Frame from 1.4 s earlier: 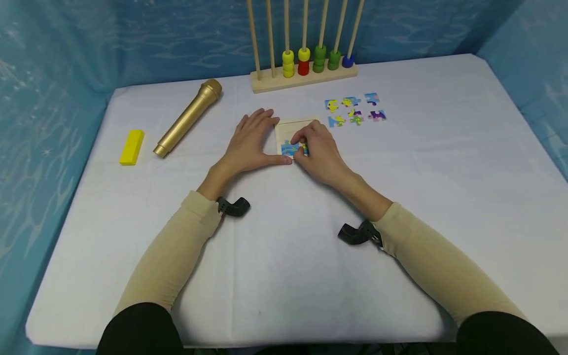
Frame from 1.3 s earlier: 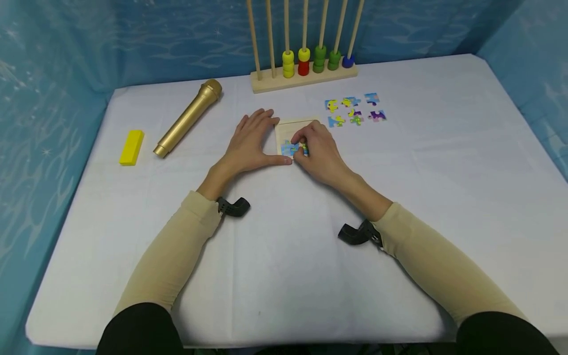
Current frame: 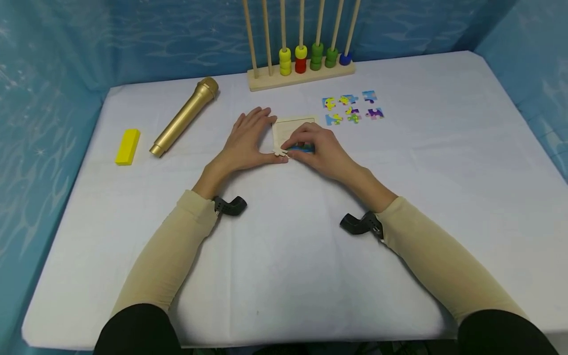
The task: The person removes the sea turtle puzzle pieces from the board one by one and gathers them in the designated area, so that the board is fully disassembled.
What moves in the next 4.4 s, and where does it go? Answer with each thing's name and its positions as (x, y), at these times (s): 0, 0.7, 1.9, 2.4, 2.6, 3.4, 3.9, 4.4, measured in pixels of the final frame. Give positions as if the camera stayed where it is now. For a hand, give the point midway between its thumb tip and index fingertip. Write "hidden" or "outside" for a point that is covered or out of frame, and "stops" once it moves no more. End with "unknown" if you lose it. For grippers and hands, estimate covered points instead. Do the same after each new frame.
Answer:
blue corner puzzle piece: (281, 152) (281, 146) (341, 136) stops
right hand: (294, 152) (297, 151) (356, 130) (355, 128) (352, 129) (336, 135) (316, 144) (312, 144)

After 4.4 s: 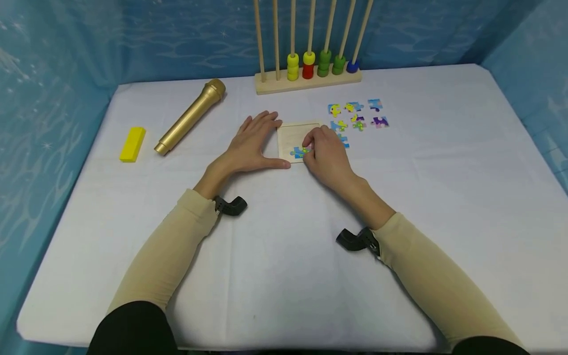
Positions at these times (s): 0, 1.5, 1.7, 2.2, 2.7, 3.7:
blue and green edge puzzle piece: (300, 153) (293, 150) (307, 148) (364, 143) stops
right hand: (318, 149) (311, 150) (325, 143) (385, 133) (384, 133) (333, 148)

